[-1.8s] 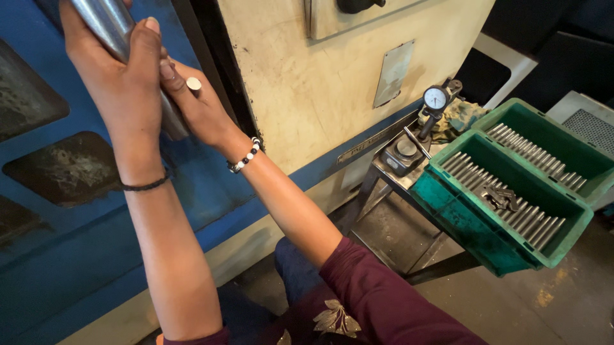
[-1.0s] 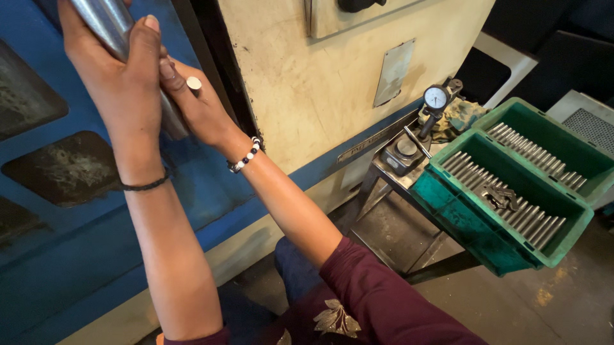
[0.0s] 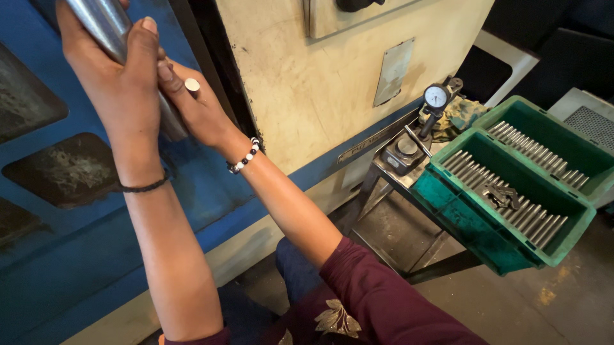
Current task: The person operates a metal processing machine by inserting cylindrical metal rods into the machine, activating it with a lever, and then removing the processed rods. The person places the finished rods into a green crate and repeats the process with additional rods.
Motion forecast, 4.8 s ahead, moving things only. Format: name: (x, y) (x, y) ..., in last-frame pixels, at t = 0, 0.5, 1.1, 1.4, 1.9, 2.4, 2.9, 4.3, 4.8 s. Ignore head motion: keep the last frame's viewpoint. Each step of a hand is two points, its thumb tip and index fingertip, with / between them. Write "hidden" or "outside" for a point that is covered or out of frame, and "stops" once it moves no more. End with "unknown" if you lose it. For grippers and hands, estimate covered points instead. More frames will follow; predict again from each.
left hand: (146, 38)/outside (145, 39)/outside (146, 40)/outside (147, 38)/outside (144, 40)/outside (144, 39)/(106, 3) (142, 38)/outside (146, 37)/(106, 3) (148, 39)/(114, 13)

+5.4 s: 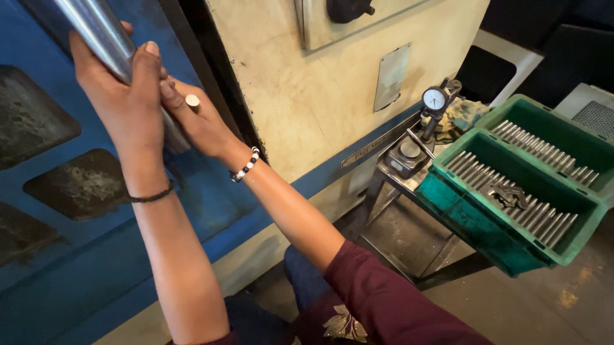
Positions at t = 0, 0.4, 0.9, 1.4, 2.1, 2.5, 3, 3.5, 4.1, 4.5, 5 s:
blue sliding machine door with steel handle: (110, 174) (111, 175) (111, 175) (110, 175) (110, 175) (110, 175) (110, 175) (97, 180) outside outside outside
cylindrical steel rod: (193, 103) (193, 103) (192, 103) (190, 102) (190, 103) (191, 102) (194, 103) (202, 120) (15, 223) outside (102, 186)
left hand: (149, 51)/(119, 29) (151, 50)/(119, 26) (150, 50)/(121, 32) (147, 49)/(114, 25) (148, 49)/(115, 28) (147, 49)/(112, 24) (150, 53)/(115, 27) (149, 69)/(108, 39) outside outside outside
right hand: (168, 87)/(141, 90) (169, 89)/(143, 90) (167, 88)/(141, 92) (166, 88)/(139, 93) (166, 88)/(139, 89) (167, 87)/(138, 86) (168, 87)/(141, 83) (176, 100)/(146, 102) outside outside (39, 149)/(53, 175)

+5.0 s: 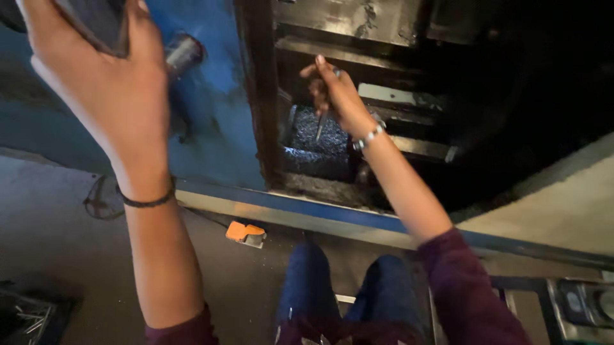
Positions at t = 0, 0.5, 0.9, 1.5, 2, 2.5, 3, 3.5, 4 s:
blue sliding machine door with steel handle: (178, 115) (171, 109) (166, 113) (169, 106) (169, 105) (170, 104) (169, 104) (170, 107) (169, 101)
cylindrical steel rod: (325, 111) (311, 67) (301, 34) (289, 34) (280, 42) outside outside outside outside
machined steel rod: hidden outside (303, 8) (291, 1) outside (279, 18) (278, 14) (276, 14) (275, 10)
left hand: (131, 32)/outside (134, 40)/outside (117, 42)/(79, 17) (123, 36)/(84, 12) (120, 28)/(84, 4) (128, 29)/(93, 5) (129, 38)/(106, 22) (124, 50)/(92, 25) (134, 40)/(95, 7)
right hand: (318, 50)/(301, 73) outside outside outside outside (266, 6)/outside outside (261, 10)/outside outside

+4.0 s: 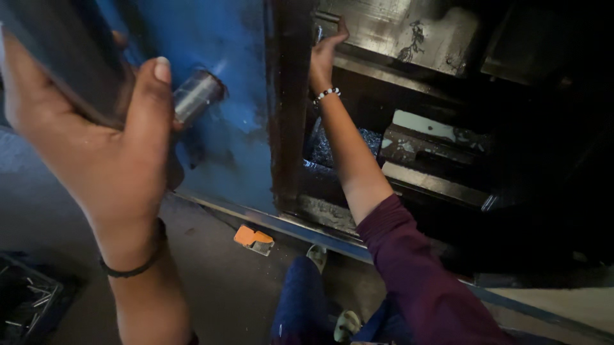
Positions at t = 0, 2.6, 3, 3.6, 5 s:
blue sliding machine door with steel handle: (187, 139) hidden (306, 182) (303, 178) (303, 178)
machined steel rod: (319, 34) outside outside outside hidden
right hand: (286, 4)/outside outside outside outside outside

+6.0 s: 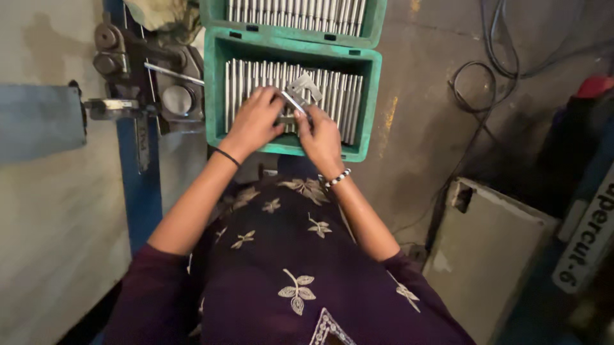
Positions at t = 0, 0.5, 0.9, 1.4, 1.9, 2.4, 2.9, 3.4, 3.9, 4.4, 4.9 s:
machined steel rod: (295, 103) (304, 122) (302, 127) (301, 103) (282, 118) (313, 126) (417, 106) (385, 110) (341, 109) (336, 111) (336, 119)
silver slotted gauge plate: (285, 118) (284, 131) (286, 133) (286, 110) (273, 120) (303, 132) (235, 100) (271, 99) (263, 102) (254, 107) (254, 107)
dark notched gauge plate: (306, 87) (306, 87) (306, 87) (306, 87) (306, 87) (306, 87) (306, 87) (306, 87) (312, 107) (310, 106) (319, 114)
left hand: (283, 124)/(286, 95) (295, 148)/(297, 120) (286, 149)/(297, 123) (288, 126)/(304, 100) (278, 146)/(302, 112) (306, 156)/(325, 119) (254, 114)/(245, 83) (286, 122)/(285, 84) (301, 118)/(309, 91) (315, 105)/(312, 92) (334, 98)/(336, 103)
right hand: (299, 107)/(304, 110) (305, 126)/(300, 132) (310, 137)/(308, 147) (308, 117)/(301, 129) (292, 131)/(285, 142) (314, 143)/(315, 154) (385, 113)/(381, 125) (380, 122)/(377, 122) (343, 115)/(347, 112) (341, 121)/(344, 112) (341, 134)/(340, 128)

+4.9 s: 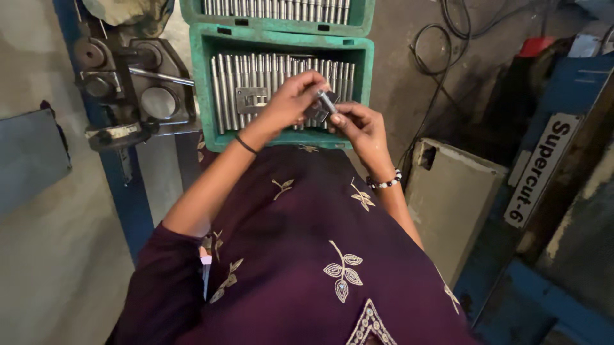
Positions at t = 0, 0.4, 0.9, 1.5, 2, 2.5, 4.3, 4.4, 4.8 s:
machined steel rod: (328, 103) (325, 109) outside hidden hidden hidden hidden hidden hidden
dark notched gauge plate: (320, 105) (315, 107) (288, 104) hidden hidden hidden hidden hidden hidden
left hand: (327, 84)/(327, 88) (323, 72)/(327, 79) (292, 110)/(292, 93) (309, 96)/(310, 82) (419, 185)/(423, 178) (399, 218)/(403, 221) outside outside unknown
right hand: (334, 118)/(332, 112) (326, 118)/(328, 118) outside (358, 79)/(359, 68) (420, 190)/(422, 184) (396, 233)/(393, 229) outside outside outside

